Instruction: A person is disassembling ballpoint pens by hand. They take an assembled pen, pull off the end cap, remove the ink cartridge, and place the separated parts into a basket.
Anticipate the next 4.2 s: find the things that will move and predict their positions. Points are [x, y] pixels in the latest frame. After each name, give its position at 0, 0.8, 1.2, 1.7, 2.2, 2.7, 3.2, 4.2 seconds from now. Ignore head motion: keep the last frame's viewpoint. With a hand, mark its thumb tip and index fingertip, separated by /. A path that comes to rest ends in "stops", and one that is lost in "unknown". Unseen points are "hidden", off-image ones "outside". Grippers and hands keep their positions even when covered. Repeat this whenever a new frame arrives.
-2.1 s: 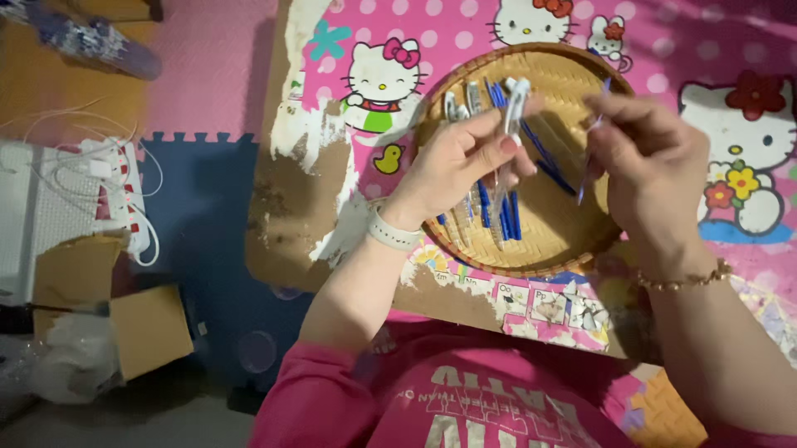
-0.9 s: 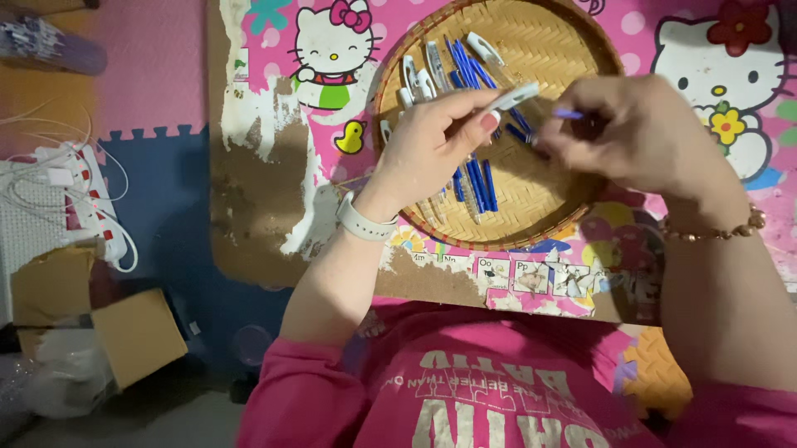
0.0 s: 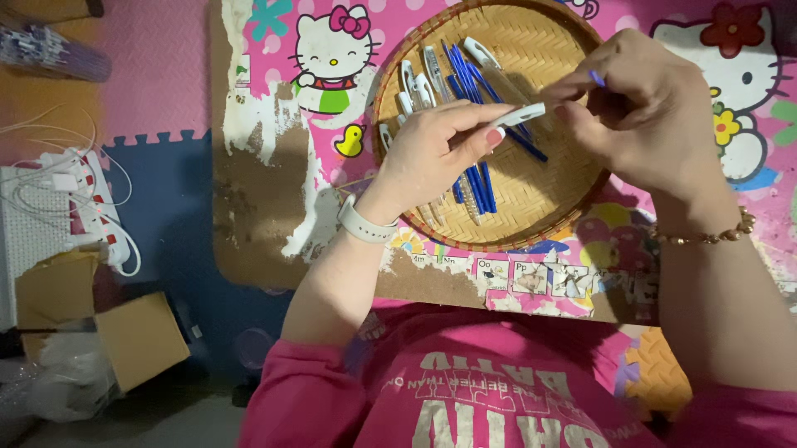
clear pen barrel with white clip: [508, 119] [508, 115] [509, 116] [510, 119] [495, 101] [471, 85] [473, 83] [479, 91]
thin blue ink refill: [596, 78] [648, 52] [621, 60] [577, 85] hidden hidden hidden hidden
clear pen barrel with white clip: [499, 72] [499, 72] [499, 72] [499, 72] [499, 72] [499, 72] [520, 66] [525, 65]
left hand: [497, 132]/[516, 107] [496, 130]/[510, 111] [497, 135]/[511, 109] [501, 140]/[514, 120] [489, 120]/[503, 96] [470, 104]/[479, 78] [470, 102]/[479, 86] [477, 108]/[488, 89]
right hand: [555, 98]/[550, 96] [700, 12]/[637, 23] [653, 29]/[606, 33] [543, 81]/outside [603, 50]/[590, 43] [527, 116]/[529, 79] [545, 117]/[542, 102] [541, 140]/[545, 133]

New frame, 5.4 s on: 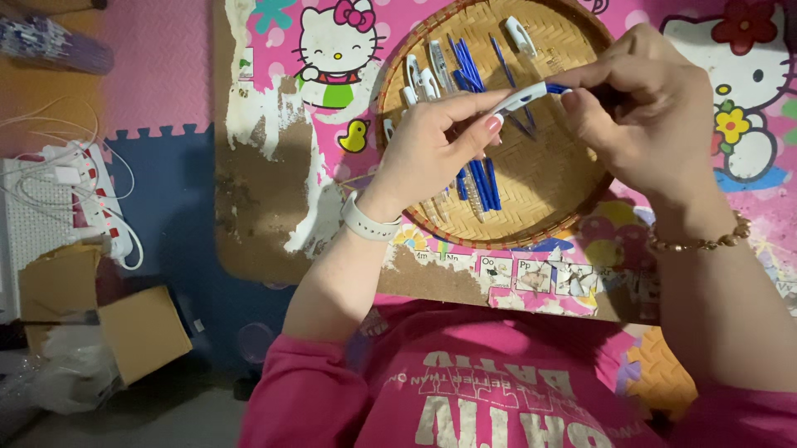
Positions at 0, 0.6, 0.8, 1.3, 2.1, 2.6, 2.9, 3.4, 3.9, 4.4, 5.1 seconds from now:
clear pen barrel with white clip: [508, 105] [512, 110] [515, 109] [515, 117] [521, 124] [518, 121] [515, 118] [514, 120] [516, 128] [516, 141] [513, 143]
short blue pen plunger: [559, 88] [591, 65] [581, 60] [570, 69] [574, 75] [568, 73] [554, 86] stops
left hand: [497, 125]/[513, 95] [499, 132]/[517, 99] [504, 131]/[518, 99] [510, 138]/[519, 105] [516, 149]/[525, 116] [515, 145]/[524, 113] [511, 143]/[523, 110] [508, 148]/[518, 114] [517, 154]/[529, 119] [508, 172]/[531, 114] [503, 172]/[526, 118]
right hand: [557, 87]/[555, 73] [561, 70]/[596, 56] [579, 54]/[582, 30] [568, 68]/[572, 36] [567, 77]/[572, 57] [559, 76]/[599, 57] [559, 75]/[567, 72] [548, 90]/[551, 78] [558, 90]/[559, 84] [560, 86]/[569, 80] [554, 90]/[561, 87]

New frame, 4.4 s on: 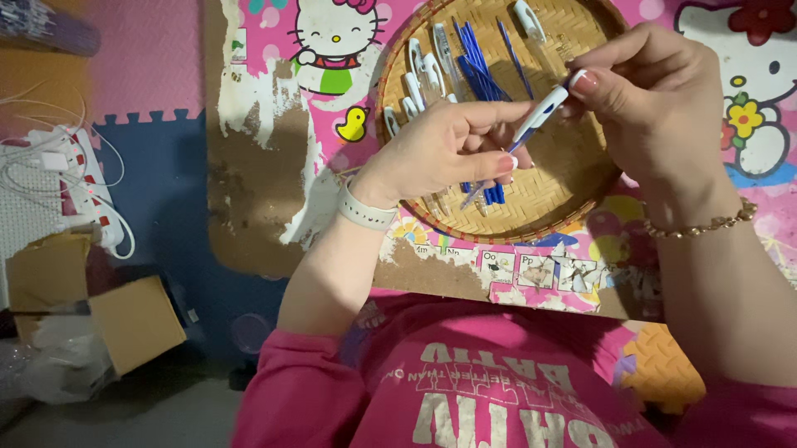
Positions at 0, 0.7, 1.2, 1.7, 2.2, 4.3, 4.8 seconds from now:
left hand: [514, 167]/[540, 106] [509, 167]/[534, 110] [512, 168]/[540, 110] [513, 146]/[538, 119] [519, 144]/[543, 118] [527, 139]/[542, 130] [528, 142]/[543, 130]

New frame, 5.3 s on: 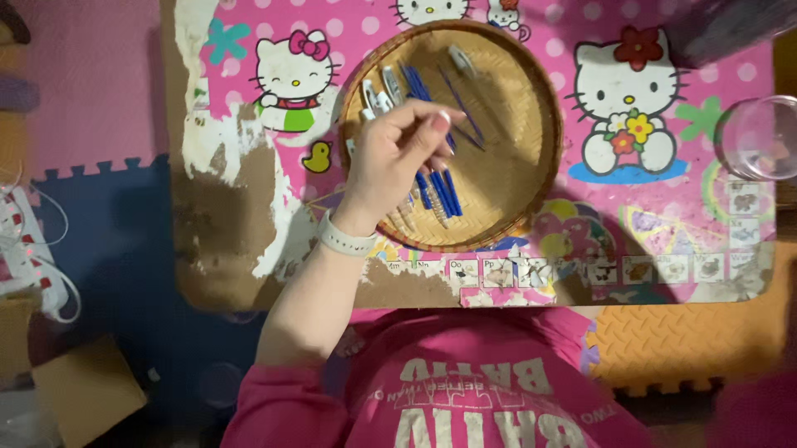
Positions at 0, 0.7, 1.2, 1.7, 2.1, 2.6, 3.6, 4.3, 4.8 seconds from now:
clear pen barrel with white clip: [476, 81] [472, 70] [379, 83] [378, 83] [443, 100] [460, 111] [466, 125] [467, 124] [459, 121]
thin blue ink refill: hidden hidden [432, 121] [449, 133] stops
left hand: [443, 118]/[458, 117] [419, 110]/[427, 109] [391, 94]/[395, 89] [387, 91]/[390, 81] [443, 121]/[439, 111] [450, 128]/[447, 115] [458, 140]/[458, 118] [458, 139]/[459, 122] [458, 137]/[456, 114]
right hand: [686, 32]/[680, 34] [500, 109]/[489, 79] [459, 122]/[459, 108] [498, 112]/[493, 103] [495, 139]/[526, 129] [522, 94]/[530, 83] [522, 94]/[523, 84] [520, 96]/[542, 59] [508, 105]/[508, 70]

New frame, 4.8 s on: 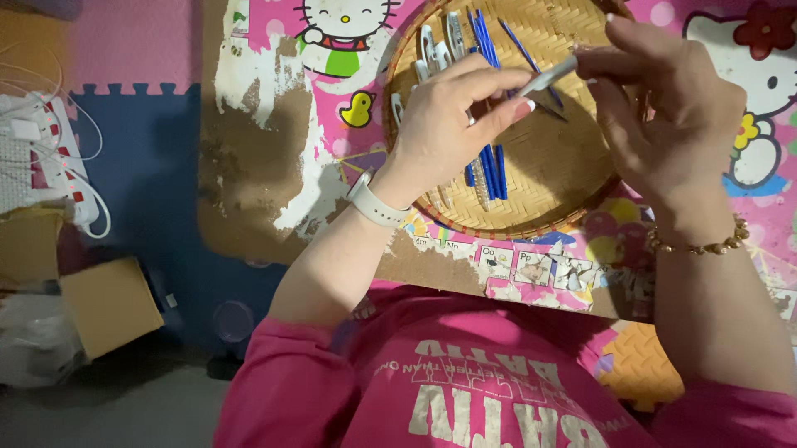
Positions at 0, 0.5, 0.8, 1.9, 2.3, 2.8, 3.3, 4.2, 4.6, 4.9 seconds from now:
clear pen barrel with white clip: [533, 86] [462, 29] [469, 23] [546, 97] [545, 96] [533, 75] [539, 84] [548, 101] stops
thin blue ink refill: [545, 107] [497, 81] [497, 85] [678, 34] [632, 47] hidden hidden hidden hidden hidden
left hand: [526, 106]/[529, 78] [464, 46]/[477, 35] [473, 45]/[486, 32] [533, 117]/[540, 88] [534, 115]/[540, 87] [522, 93]/[529, 76] [529, 104]/[534, 82] [536, 118]/[542, 95] stops
right hand: [599, 74]/[618, 26] [537, 108]/[541, 102] [540, 85]/[554, 91] [627, 52]/[707, 39] [595, 60]/outside [570, 135]/[581, 129] [599, 71]/[615, 75] [618, 58]/[639, 54] [601, 64]/[621, 61] [601, 73]/[605, 61]

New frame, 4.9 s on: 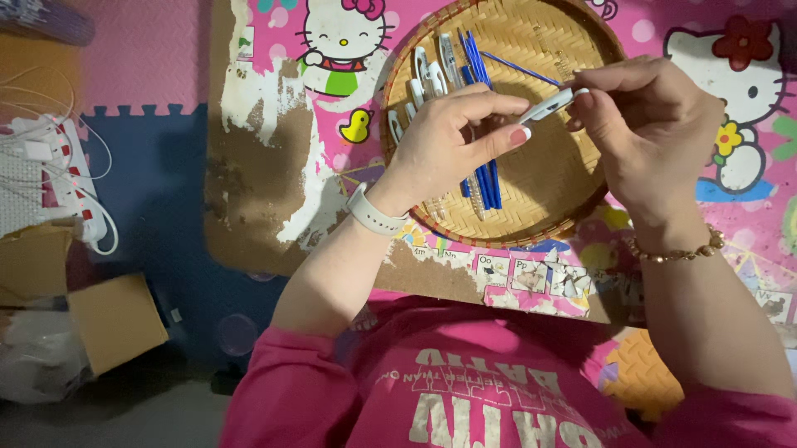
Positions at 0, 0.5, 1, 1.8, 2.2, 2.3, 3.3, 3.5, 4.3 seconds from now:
clear pen barrel with white clip: [533, 113] [532, 113] [531, 110] [485, 55] [497, 67] [499, 71] [505, 77] stops
short blue pen plunger: [496, 183] [496, 183] [496, 183] [494, 182] [491, 172] [490, 172] [507, 171] [536, 167] [519, 147]
left hand: [524, 133]/[529, 108] [524, 135]/[529, 108] [521, 130]/[529, 103] [481, 77]/[480, 56] [493, 86]/[496, 65] [495, 89]/[495, 69] [499, 96]/[500, 72] stops
right hand: [583, 88]/[587, 77] [584, 81]/[584, 81] [599, 70]/[610, 74] [488, 182]/[512, 163] [501, 186]/[513, 167] [503, 189]/[515, 175] [516, 161]/[523, 162] [526, 143]/[533, 137] [526, 155]/[530, 151]

